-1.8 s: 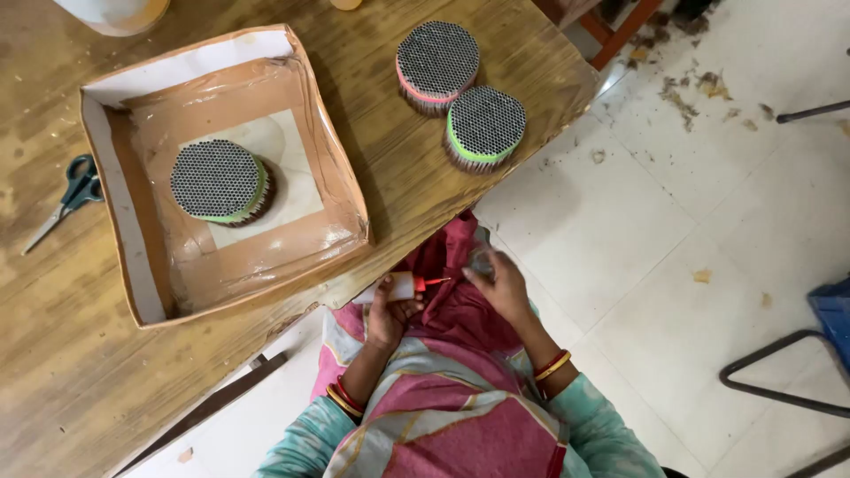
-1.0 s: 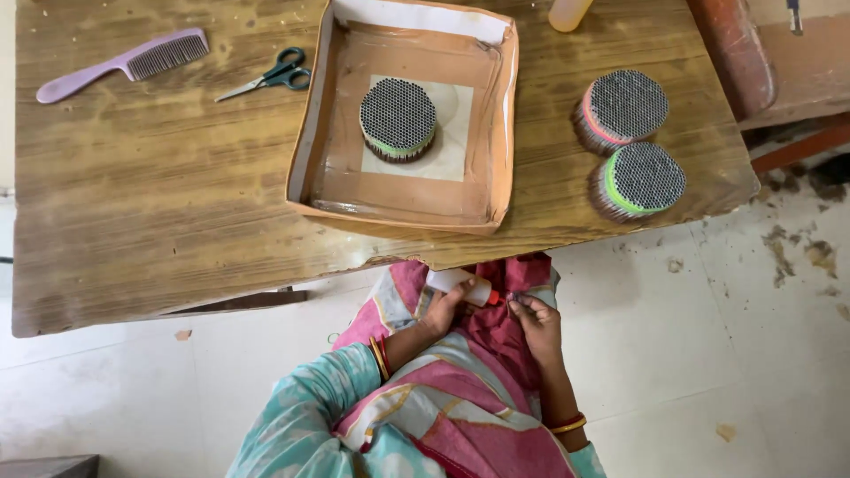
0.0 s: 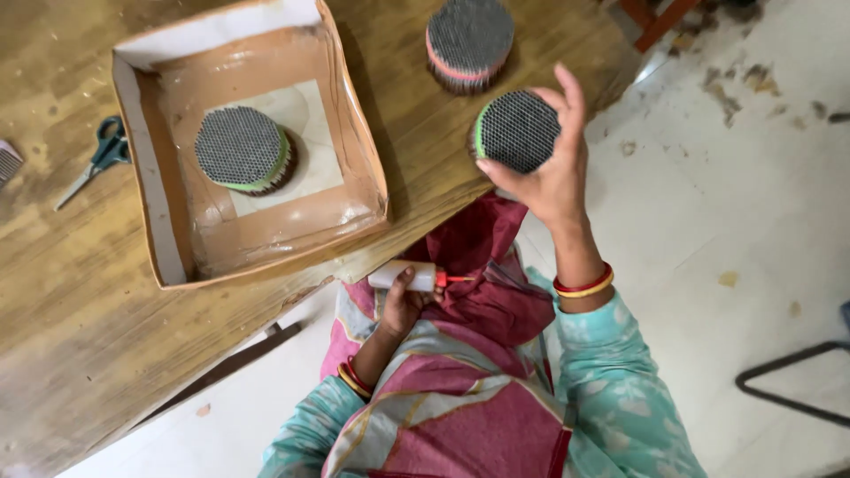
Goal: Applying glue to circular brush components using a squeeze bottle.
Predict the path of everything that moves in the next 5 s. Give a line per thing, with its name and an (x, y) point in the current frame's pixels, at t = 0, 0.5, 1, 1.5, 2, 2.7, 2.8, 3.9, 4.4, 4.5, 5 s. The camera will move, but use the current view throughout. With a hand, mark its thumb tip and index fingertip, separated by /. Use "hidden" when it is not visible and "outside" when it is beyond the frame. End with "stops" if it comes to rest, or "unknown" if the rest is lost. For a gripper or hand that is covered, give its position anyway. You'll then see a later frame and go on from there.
glue squeeze bottle with red nozzle: (408, 276) (402, 277) (405, 300) (432, 311) (446, 310) stops
round bristle bundle with green band: (517, 131) (481, 285) (478, 283) (477, 287) (474, 290) (476, 289) (477, 288) stops
left hand: (408, 271)/(432, 271) (391, 271)/(424, 270) (425, 296)/(418, 274) (459, 312)/(441, 273) (470, 306)/(453, 270) (477, 309)/(458, 275) stops
right hand: (477, 164)/(559, 80) (464, 311)/(509, 252) (467, 306)/(510, 248) (470, 308)/(505, 252) (474, 312)/(499, 256) (474, 308)/(500, 256) stops

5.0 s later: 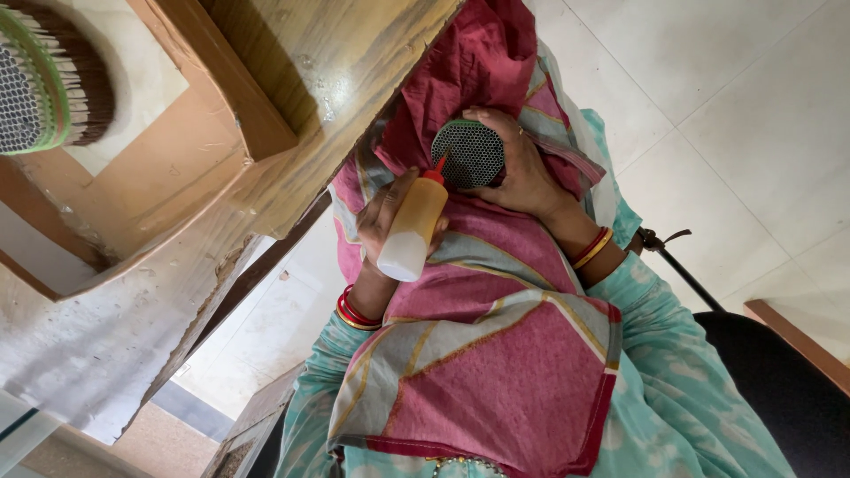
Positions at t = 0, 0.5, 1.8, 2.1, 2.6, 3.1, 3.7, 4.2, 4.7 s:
left hand: (449, 213)/(414, 177) (452, 215)/(415, 175) (446, 215)/(411, 176) (443, 217)/(408, 177) (444, 219)/(408, 179) (444, 221)/(406, 181) (441, 219)/(405, 180) (439, 220)/(404, 183) (437, 226)/(408, 184)

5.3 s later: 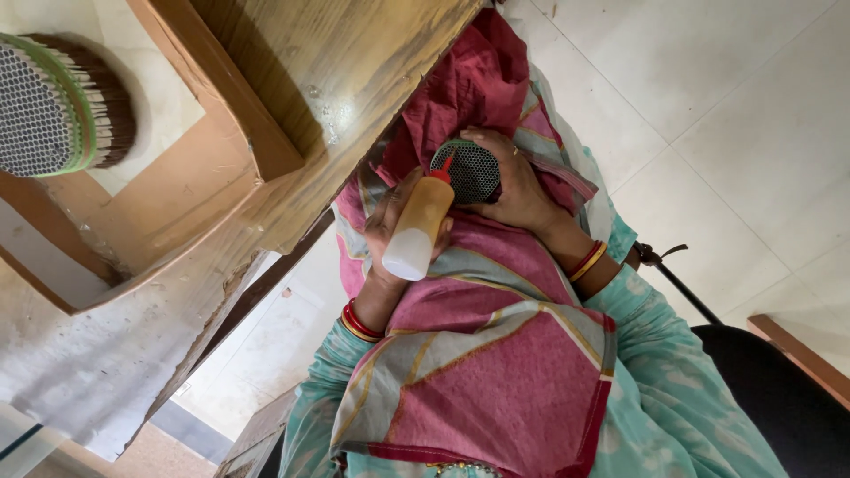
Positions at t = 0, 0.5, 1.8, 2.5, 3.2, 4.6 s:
left hand: (450, 215)/(417, 175) (451, 216)/(420, 180) (446, 219)/(421, 185) (444, 216)/(419, 184) (444, 220)/(414, 184) (442, 229)/(408, 192)

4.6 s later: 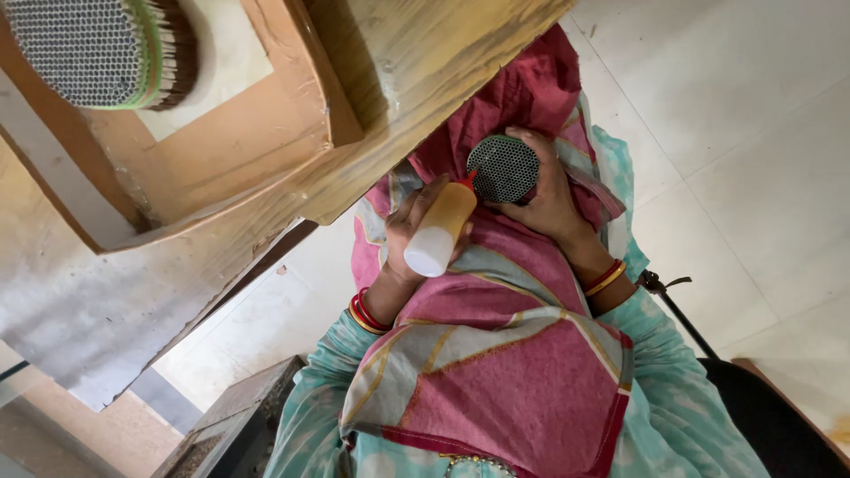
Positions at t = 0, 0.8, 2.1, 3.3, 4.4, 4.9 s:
left hand: (470, 222)/(444, 180) (471, 223)/(447, 181) (463, 228)/(440, 184) (479, 212)/(455, 163) (482, 209)/(459, 168) (480, 209)/(461, 172)

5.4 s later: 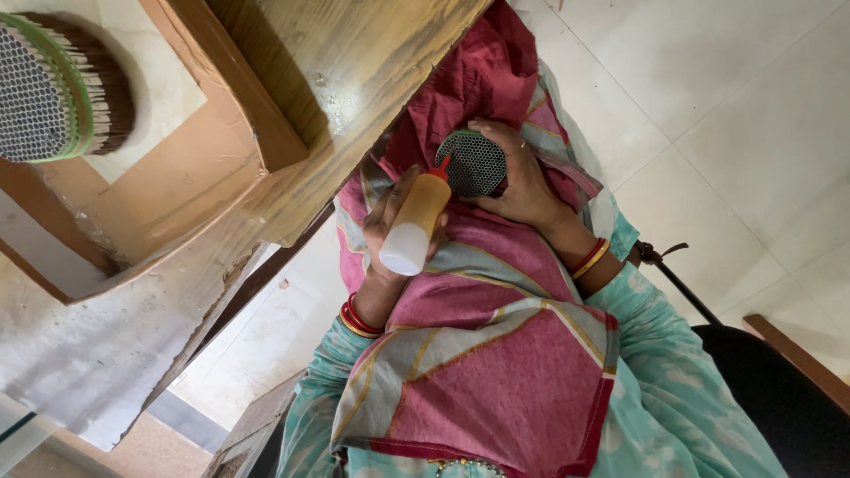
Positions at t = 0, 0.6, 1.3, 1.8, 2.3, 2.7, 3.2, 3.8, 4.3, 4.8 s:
glue squeeze bottle with red nozzle: (416, 222) (414, 226) (414, 226) (412, 227) (410, 227) (409, 230) (407, 231) (404, 235) (402, 238) (416, 215)
left hand: (445, 209)/(418, 174) (444, 215)/(416, 179) (443, 214)/(417, 180) (441, 216)/(415, 180) (440, 217)/(411, 180) (437, 218)/(409, 183) (436, 219)/(409, 184) (432, 223)/(405, 186) (431, 226)/(405, 189) (447, 210)/(411, 164)

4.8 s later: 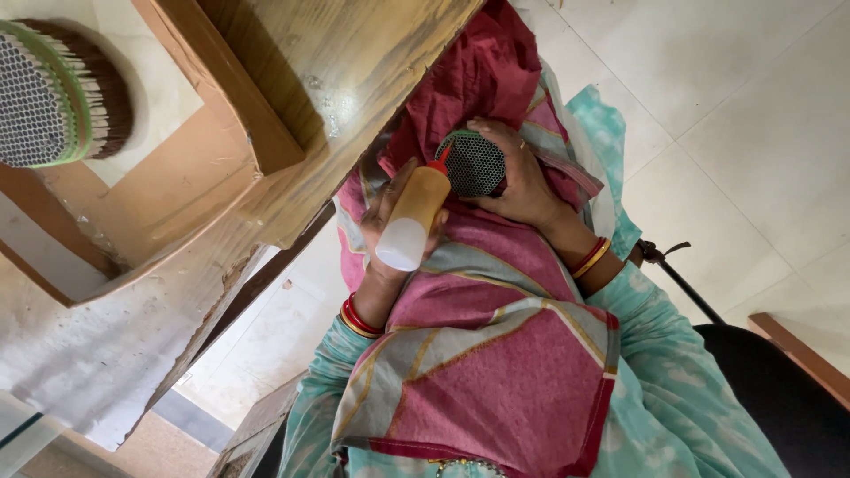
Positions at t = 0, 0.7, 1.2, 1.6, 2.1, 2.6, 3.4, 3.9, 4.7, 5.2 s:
left hand: (445, 209)/(409, 165) (444, 209)/(411, 165) (443, 207)/(414, 169) (440, 208)/(411, 169) (439, 208)/(413, 175) (438, 212)/(412, 176) (435, 213)/(410, 177) (433, 213)/(412, 180) (431, 215)/(408, 183) (430, 217)/(405, 182)

